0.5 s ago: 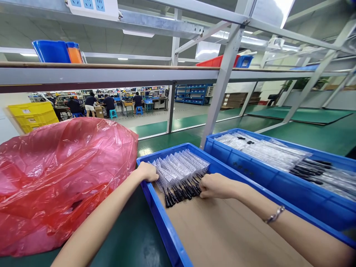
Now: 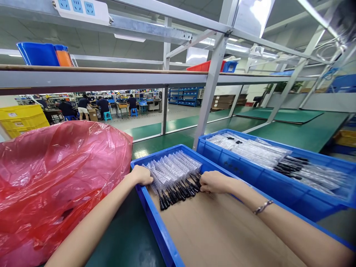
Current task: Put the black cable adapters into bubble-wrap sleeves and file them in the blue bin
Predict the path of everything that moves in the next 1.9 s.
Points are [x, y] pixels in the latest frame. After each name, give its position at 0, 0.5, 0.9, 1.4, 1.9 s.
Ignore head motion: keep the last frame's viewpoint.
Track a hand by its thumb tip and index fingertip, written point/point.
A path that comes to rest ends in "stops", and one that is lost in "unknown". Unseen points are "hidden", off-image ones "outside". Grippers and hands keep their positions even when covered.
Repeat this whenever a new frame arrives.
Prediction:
left hand: [151, 181]/[147, 178] [152, 181]/[147, 178] [150, 180]/[146, 176] [149, 173]/[155, 173] [152, 172]/[163, 167]
right hand: [199, 190]/[208, 191] [198, 191]/[207, 192] [210, 186]/[210, 192] [204, 179]/[205, 184] [203, 179]/[203, 183]

